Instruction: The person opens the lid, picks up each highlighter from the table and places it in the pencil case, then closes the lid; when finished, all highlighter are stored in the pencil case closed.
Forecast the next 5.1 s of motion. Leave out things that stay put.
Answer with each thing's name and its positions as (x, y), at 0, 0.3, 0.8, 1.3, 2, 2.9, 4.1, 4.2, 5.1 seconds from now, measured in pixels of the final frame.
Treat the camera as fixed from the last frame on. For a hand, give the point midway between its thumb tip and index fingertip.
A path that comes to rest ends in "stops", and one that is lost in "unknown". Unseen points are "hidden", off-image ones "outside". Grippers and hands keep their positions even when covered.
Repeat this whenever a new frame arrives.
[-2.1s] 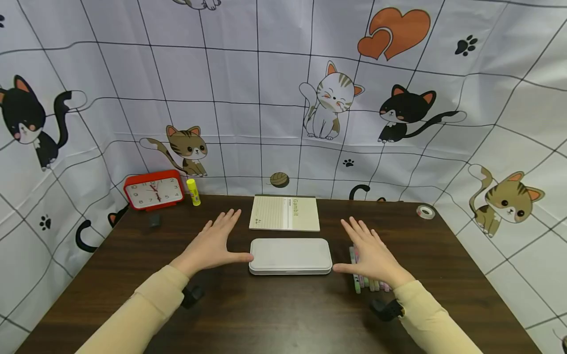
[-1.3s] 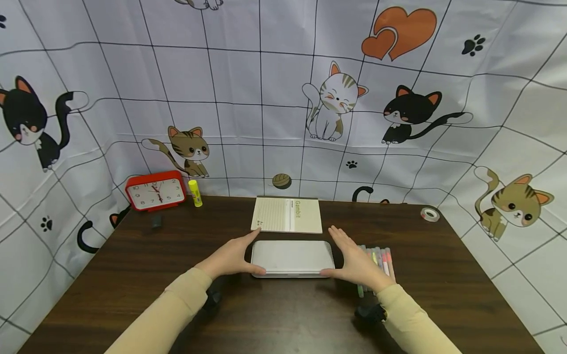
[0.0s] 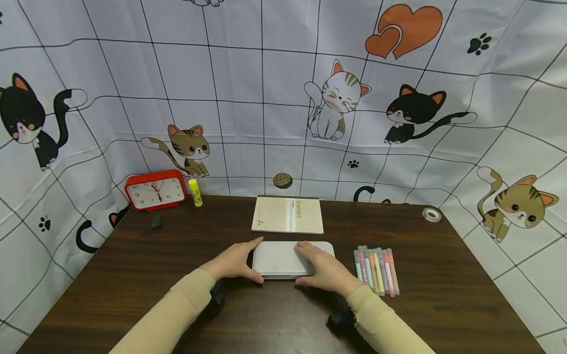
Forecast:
right hand: (292, 263) (292, 263) (292, 267) (294, 268) (293, 270) (298, 265) (327, 242) (329, 242) (331, 233)

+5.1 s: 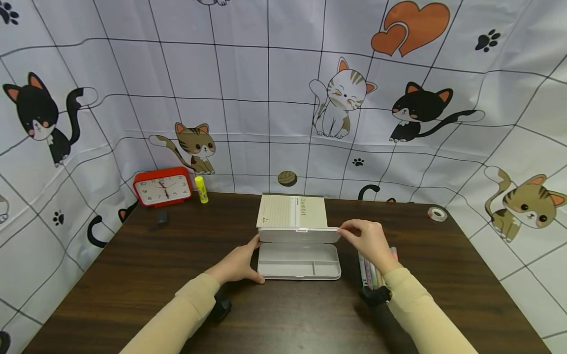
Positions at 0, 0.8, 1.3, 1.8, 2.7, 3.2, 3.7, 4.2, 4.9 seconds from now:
coral highlighter: (395, 255) (395, 255) (395, 255) (395, 255) (395, 255) (405, 275) (407, 273) (414, 273) (400, 253)
right hand: (335, 230) (333, 221) (334, 223) (343, 227) (395, 252) (394, 262) (396, 264) (402, 266) (395, 254)

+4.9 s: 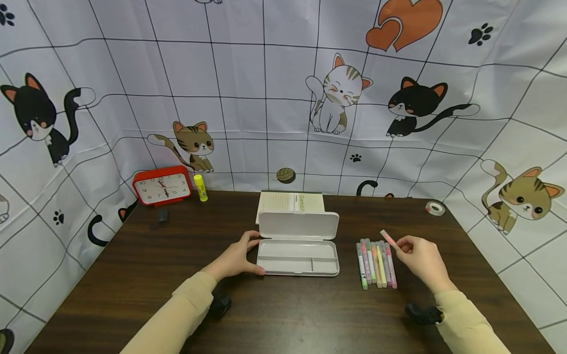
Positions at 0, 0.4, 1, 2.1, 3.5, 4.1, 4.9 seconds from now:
coral highlighter: (395, 246) (371, 243) (344, 244) (304, 244) stops
right hand: (392, 248) (369, 245) (341, 245) (302, 245) (338, 239) (370, 248) (388, 259)

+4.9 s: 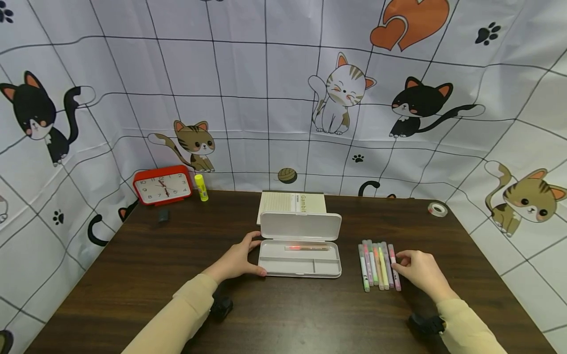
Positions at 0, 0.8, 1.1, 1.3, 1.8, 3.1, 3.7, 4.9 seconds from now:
pink highlighter: (395, 267) (405, 264) (405, 260) (399, 255) (376, 251) (313, 247) (312, 256) (312, 256)
right hand: (391, 261) (402, 264) (402, 261) (396, 257) (372, 251) (314, 249) (317, 245) (371, 250)

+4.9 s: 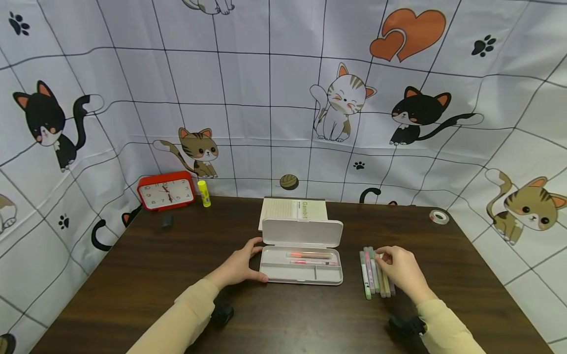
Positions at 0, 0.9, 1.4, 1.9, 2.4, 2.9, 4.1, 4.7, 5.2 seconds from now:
purple highlighter: (392, 285) (391, 271) (398, 269) (402, 268) (390, 262) (365, 254) (315, 254) stops
right hand: (372, 256) (387, 269) (395, 270) (400, 270) (388, 264) (364, 255) (315, 252) (330, 250) (350, 252)

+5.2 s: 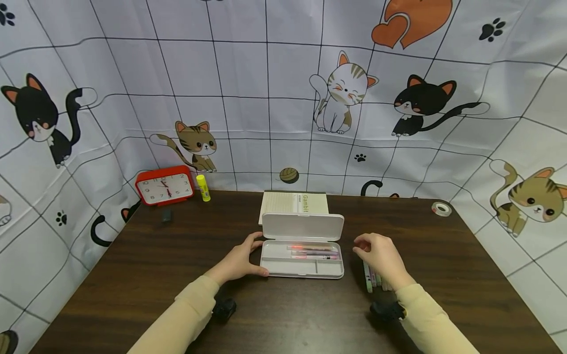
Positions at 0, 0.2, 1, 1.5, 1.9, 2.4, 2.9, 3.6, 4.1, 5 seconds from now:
yellow highlighter: (385, 271) (385, 271) (389, 269) (391, 268) (399, 269) (400, 264) (395, 258) (369, 253) (338, 252) (307, 250)
right hand: (351, 246) (362, 247) (383, 261) (386, 263) (391, 265) (395, 264) (390, 258) (367, 253) (339, 252) (310, 251)

